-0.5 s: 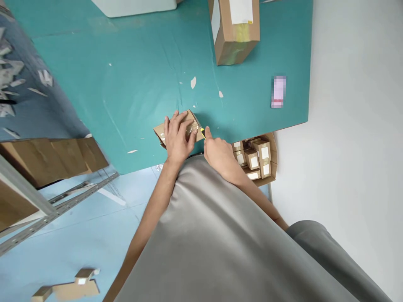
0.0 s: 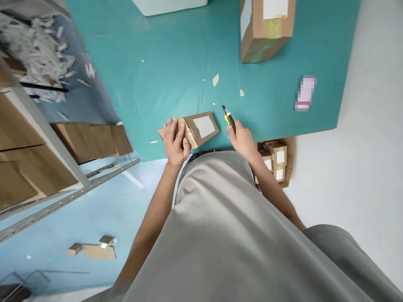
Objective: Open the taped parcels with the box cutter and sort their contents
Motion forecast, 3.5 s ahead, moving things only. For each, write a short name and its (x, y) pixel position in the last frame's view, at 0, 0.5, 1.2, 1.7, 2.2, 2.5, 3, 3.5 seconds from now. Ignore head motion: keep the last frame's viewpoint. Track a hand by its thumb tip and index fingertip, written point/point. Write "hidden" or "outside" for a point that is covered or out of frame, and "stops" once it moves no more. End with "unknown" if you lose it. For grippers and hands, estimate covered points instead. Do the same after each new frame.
small cardboard parcel with white label: (194, 131) (197, 132) (212, 125) stops
yellow and black box cutter: (230, 121) (222, 126) (213, 132) (204, 127) (202, 127) (198, 128) (223, 122) (246, 121)
left hand: (192, 138)/(186, 120) (181, 142)/(172, 127) (197, 133)/(195, 125) (199, 132)/(195, 123) (198, 131)/(196, 122) (197, 131)/(195, 122) stops

